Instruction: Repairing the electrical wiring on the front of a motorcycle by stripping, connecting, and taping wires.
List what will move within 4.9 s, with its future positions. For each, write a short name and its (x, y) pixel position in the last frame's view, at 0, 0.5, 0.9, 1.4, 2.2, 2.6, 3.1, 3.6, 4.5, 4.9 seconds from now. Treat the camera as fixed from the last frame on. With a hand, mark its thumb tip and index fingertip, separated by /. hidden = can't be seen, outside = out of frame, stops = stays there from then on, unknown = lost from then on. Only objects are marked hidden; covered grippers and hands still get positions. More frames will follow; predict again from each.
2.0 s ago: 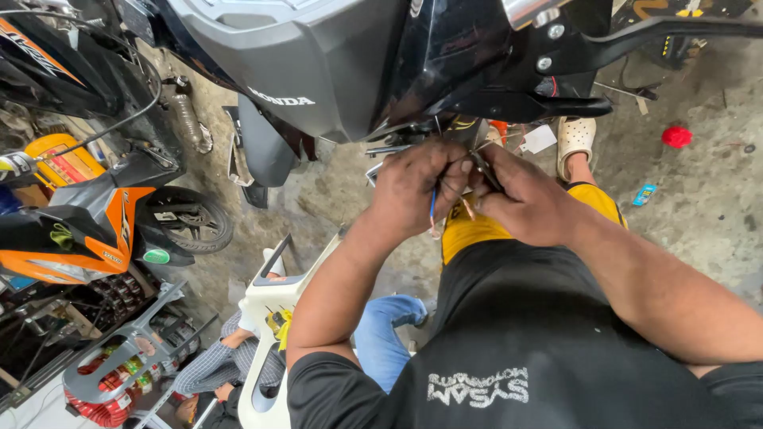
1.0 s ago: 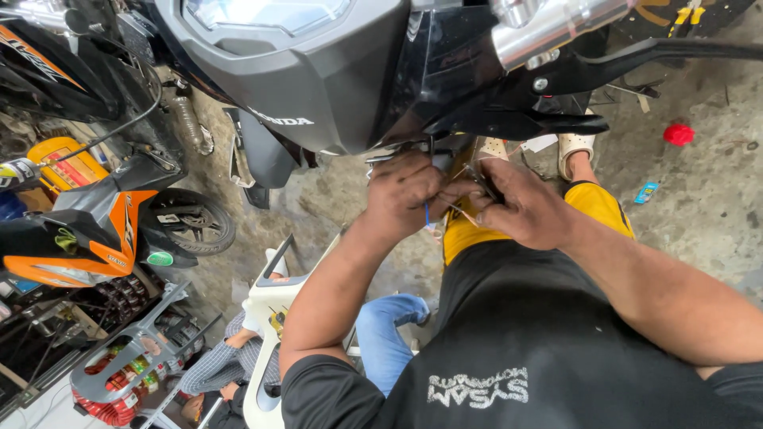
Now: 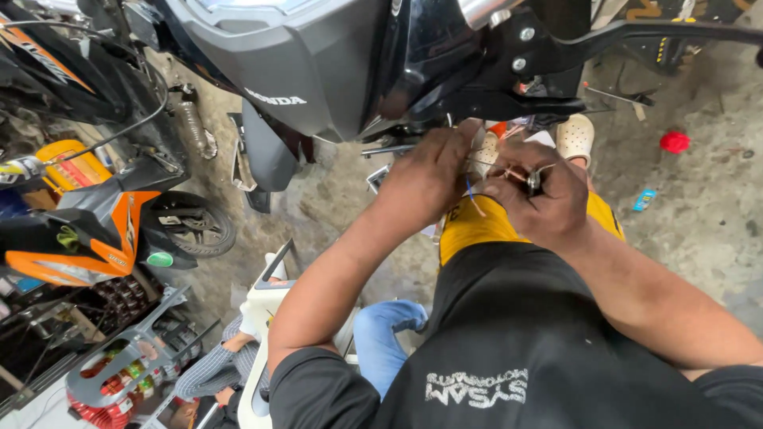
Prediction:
red-handled pliers: (535, 181) (530, 139) (532, 133) (524, 176) (477, 166) (481, 179) (479, 180) (475, 186) (470, 166) (469, 177)
black cable with stripped colored wires: (469, 182) (458, 189) (440, 186) (438, 192) (448, 183) (438, 183) (431, 184) (430, 191) (427, 187) (435, 191)
left hand: (478, 169)/(473, 131) (482, 196)/(469, 159) (470, 169)/(471, 158) (465, 164)/(461, 149) (462, 159)/(462, 154) (459, 168)/(460, 161) (460, 181)/(448, 163) (452, 181)/(439, 184) (442, 168)/(445, 165) (451, 182)/(450, 176)
right hand: (486, 178)/(505, 148) (499, 137)/(511, 157) (500, 143)/(509, 157) (516, 186)/(521, 182) (477, 178)/(481, 165) (477, 203)/(468, 182) (469, 208)/(466, 202) (472, 212)/(468, 198) (469, 175)/(473, 160) (471, 190)/(471, 179)

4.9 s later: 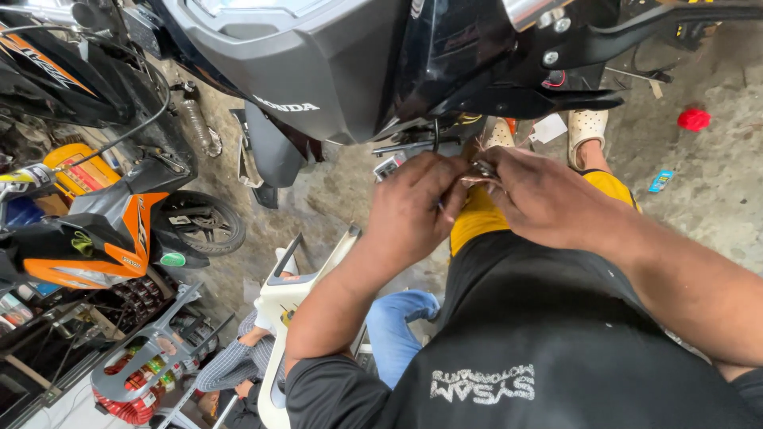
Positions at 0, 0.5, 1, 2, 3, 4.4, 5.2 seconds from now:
red-handled pliers: (485, 170) (479, 180) (490, 192) (579, 202) (492, 182) (516, 187) (513, 175)
black cable with stripped colored wires: (451, 187) (446, 187) (444, 200) (447, 191) (464, 194) (453, 197) (474, 187)
left hand: (469, 179)/(468, 172) (462, 179)/(460, 179) (485, 198)/(467, 193) (489, 183)/(435, 197) (485, 185)/(481, 180) (500, 183)/(453, 189) (491, 177)/(489, 165)
right hand: (488, 184)/(487, 172) (480, 196)/(487, 197) (491, 217)/(497, 214) (565, 177)/(559, 198) (487, 198)/(486, 174) (498, 214)/(501, 194) (508, 182)/(513, 176)

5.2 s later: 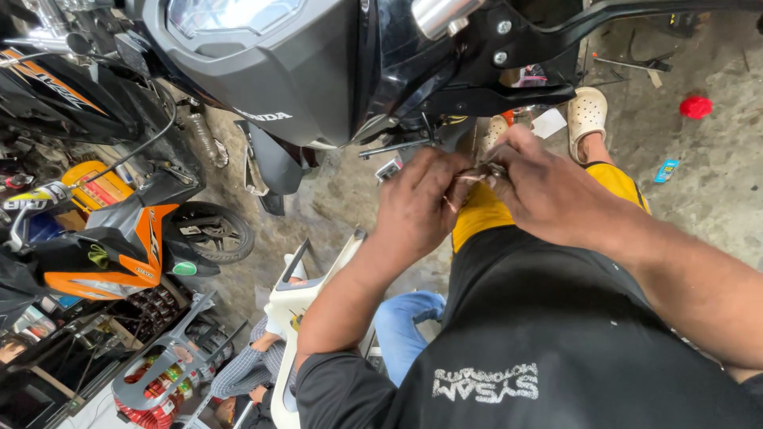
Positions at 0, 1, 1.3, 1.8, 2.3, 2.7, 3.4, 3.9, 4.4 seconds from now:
red-handled pliers: (495, 172) (497, 188) (600, 150) (533, 155) (519, 173) (558, 135) (509, 146) (482, 142) (480, 151)
black cable with stripped colored wires: (455, 185) (435, 195) (460, 149) (489, 147) (485, 146) (477, 141) (473, 131) (463, 135) (455, 161)
left hand: (468, 174)/(466, 162) (481, 184)/(464, 172) (495, 188)/(459, 127) (500, 178)/(489, 123) (492, 185)/(494, 116) (475, 150)/(479, 128) (474, 139)/(477, 126) (463, 141)/(463, 139) (463, 158)/(461, 158)
right hand: (489, 179)/(495, 173) (491, 218)/(497, 210) (564, 157)/(573, 139) (487, 170)/(505, 142) (476, 160)/(482, 154) (522, 132)/(516, 131) (498, 151)/(501, 142) (485, 155)/(501, 149) (482, 185)/(485, 187)

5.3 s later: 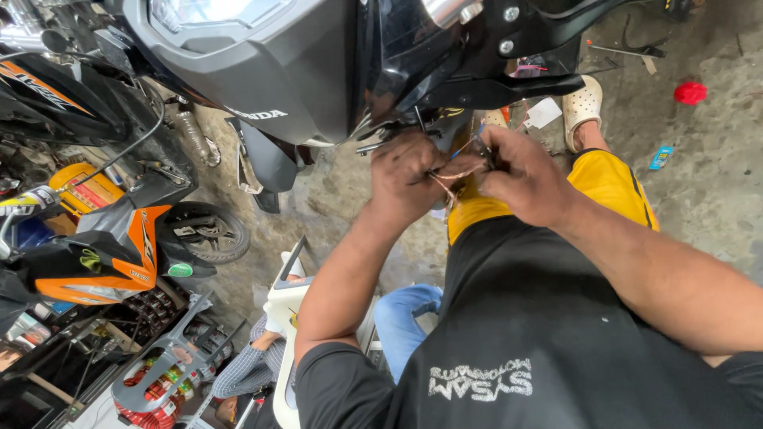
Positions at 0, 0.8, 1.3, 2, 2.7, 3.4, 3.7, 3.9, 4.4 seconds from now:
red-handled pliers: (485, 149) (533, 143) (518, 107) (488, 141) (480, 141) (485, 145) (491, 137) (681, 130) (704, 139)
black cable with stripped colored wires: (438, 173) (462, 133) (469, 131) (465, 134) (460, 134) (447, 165) (445, 169) (433, 173) (453, 127)
left hand: (472, 159)/(439, 173) (462, 142)/(461, 142) (465, 148)/(454, 147) (460, 144)/(463, 137) (458, 148)/(456, 143) (465, 162)/(446, 162) (475, 157)/(446, 171) (471, 170)/(430, 164) (509, 201)/(429, 147)
right hand: (483, 181)/(477, 166) (515, 147)/(512, 152) (474, 129)/(497, 132) (477, 156)/(478, 133) (483, 159)/(482, 146) (494, 188)/(483, 172) (476, 176)/(467, 156) (669, 107)/(693, 126) (687, 145)/(693, 117)

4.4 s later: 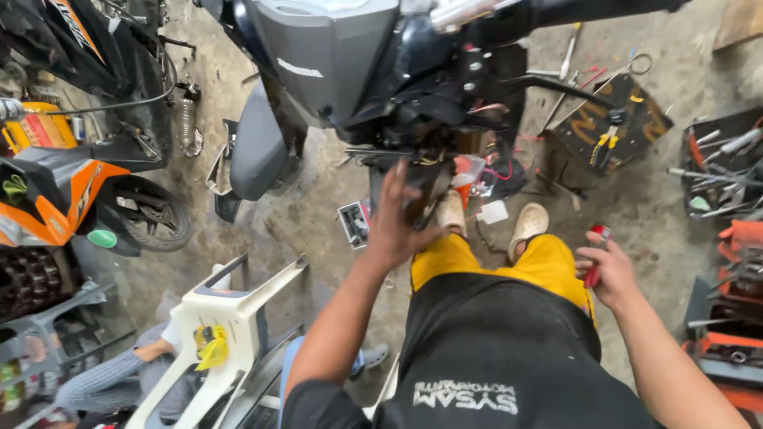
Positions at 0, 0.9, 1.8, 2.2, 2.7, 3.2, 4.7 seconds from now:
red-handled pliers: (595, 255) (603, 137) (579, 142) stops
black cable with stripped colored wires: (424, 149) (465, 107) (461, 104) (447, 102) (435, 115) (425, 124) (432, 132)
left hand: (448, 231)/(402, 165) (444, 181)/(433, 175) (448, 96)/(445, 81) (438, 107)/(427, 93) (423, 94)/(425, 78) (417, 101)/(420, 99) (436, 107)/(433, 107)
right hand: (581, 250)/(589, 233) (584, 116)/(600, 96) (462, 100)/(444, 67) (454, 65)/(456, 62) (500, 113)/(502, 113) (439, 86)/(440, 96) (443, 107)/(443, 105)

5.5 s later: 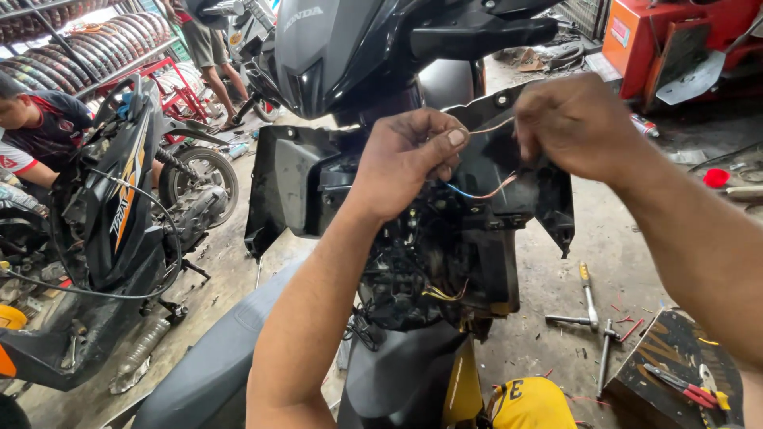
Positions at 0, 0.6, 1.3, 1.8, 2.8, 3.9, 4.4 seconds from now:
black cable with stripped colored wires: (467, 155) (466, 158) (484, 137) (467, 171) (466, 172) (467, 170) (472, 169)
left hand: (463, 134)/(463, 139) (466, 135)/(463, 139) (458, 129)/(463, 124) (467, 136)/(464, 134) (469, 146)/(470, 148) (469, 149)/(470, 151) (470, 151)/(471, 155)
right hand: (523, 101)/(521, 146) (475, 142)/(466, 127) (500, 95)/(519, 135) (499, 123)/(472, 131) (481, 129)/(482, 133) (487, 146)/(463, 136) (512, 162)/(498, 91)

